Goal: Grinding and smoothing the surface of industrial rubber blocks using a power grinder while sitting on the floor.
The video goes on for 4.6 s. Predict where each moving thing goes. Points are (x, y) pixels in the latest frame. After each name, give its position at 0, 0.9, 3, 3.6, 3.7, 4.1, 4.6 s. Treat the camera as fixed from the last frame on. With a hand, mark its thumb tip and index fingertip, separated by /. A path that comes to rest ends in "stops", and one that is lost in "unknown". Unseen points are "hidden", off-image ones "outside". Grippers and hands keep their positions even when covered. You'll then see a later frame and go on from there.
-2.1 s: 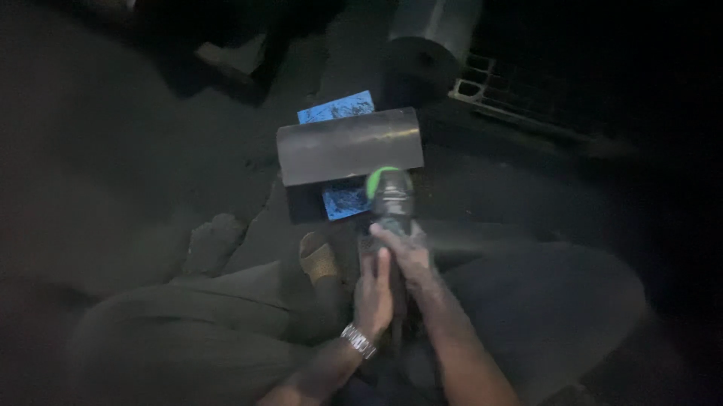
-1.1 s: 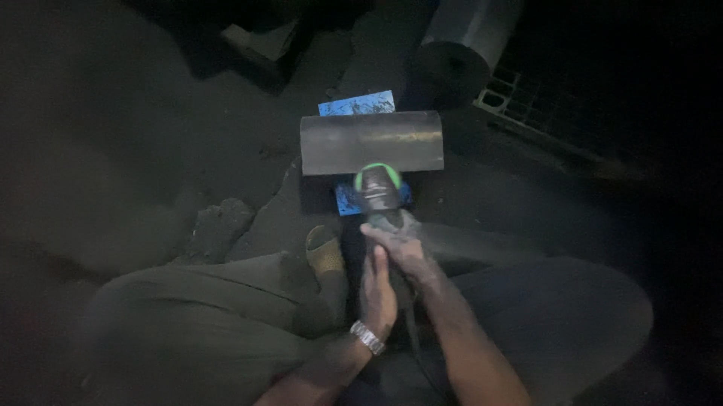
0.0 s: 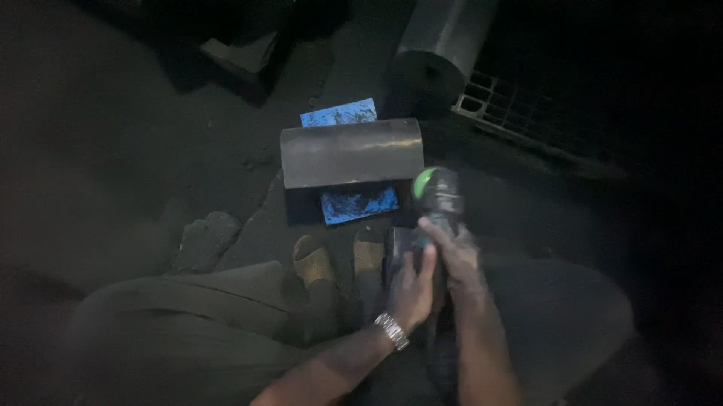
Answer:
angle grinder with green disc: (436, 220) (549, 285) hidden hidden hidden hidden hidden
dark D-shaped hollow rubber block: (352, 153) (352, 153) (355, 163) (366, 172) (357, 172) (329, 149) outside
left hand: (426, 248)/(408, 254) (495, 378)/(499, 317) (290, 184)/(290, 189) (305, 170)/(303, 174) (298, 167)/(297, 179) (220, 98)/(235, 123) outside
right hand: (424, 227)/(436, 221) (564, 276)/(540, 266) (651, 284)/(677, 283) (403, 162)/(428, 162) (410, 171)/(412, 169) (394, 120)/(433, 131) outside

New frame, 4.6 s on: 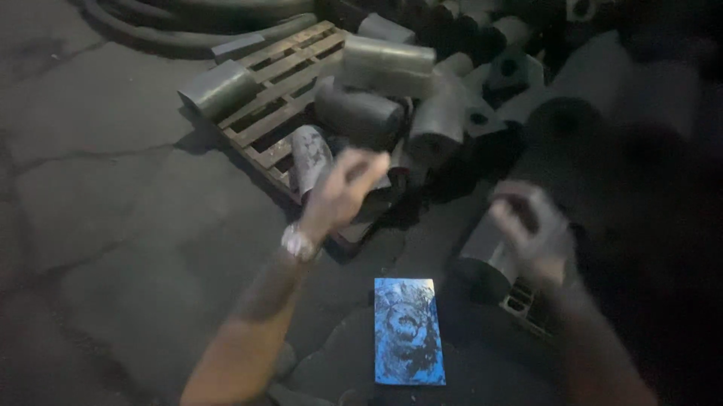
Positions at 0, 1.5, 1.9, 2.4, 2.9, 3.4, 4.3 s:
dark D-shaped hollow rubber block: hidden outside (498, 360) (414, 342) (427, 325) (433, 311) (429, 317)
left hand: (379, 170)/(381, 163) outside (446, 383)/(427, 359) (421, 362)/(390, 342) (442, 346)/(426, 321) (401, 361)/(433, 322) (442, 383)/(438, 328)
right hand: (498, 219)/(509, 203) outside (548, 360)/(575, 373) (458, 322)/(452, 331) (453, 334)/(460, 319) (466, 326)/(474, 317) (464, 358)/(476, 351)

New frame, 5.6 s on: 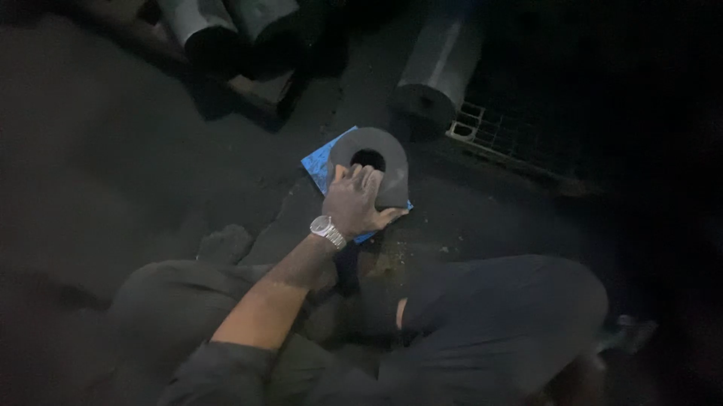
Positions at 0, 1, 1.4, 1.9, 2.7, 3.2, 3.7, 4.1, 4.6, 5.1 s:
angle grinder with green disc: (621, 335) (474, 255) (454, 256) (407, 246) (378, 261) (381, 261) (374, 261) (390, 264) (406, 253) (403, 248)
dark D-shaped hollow rubber block: (368, 171) (345, 173) stops
left hand: (400, 214)/(377, 173) (453, 376)/(432, 291) (434, 375)/(432, 299) (413, 291)/(436, 289) (386, 295)/(408, 291) (381, 294)/(406, 297) (382, 299)/(402, 289) (388, 297)/(408, 295) (412, 291)/(430, 293) (413, 288)/(431, 303)
right hand: (712, 311)/(707, 306) (498, 256)/(476, 244) (471, 254)/(448, 251) (427, 278)/(427, 249) (394, 284)/(395, 267) (405, 289)/(399, 263) (397, 284)/(393, 265) (409, 266)/(404, 267) (420, 270)/(418, 255) (418, 242)/(412, 247)

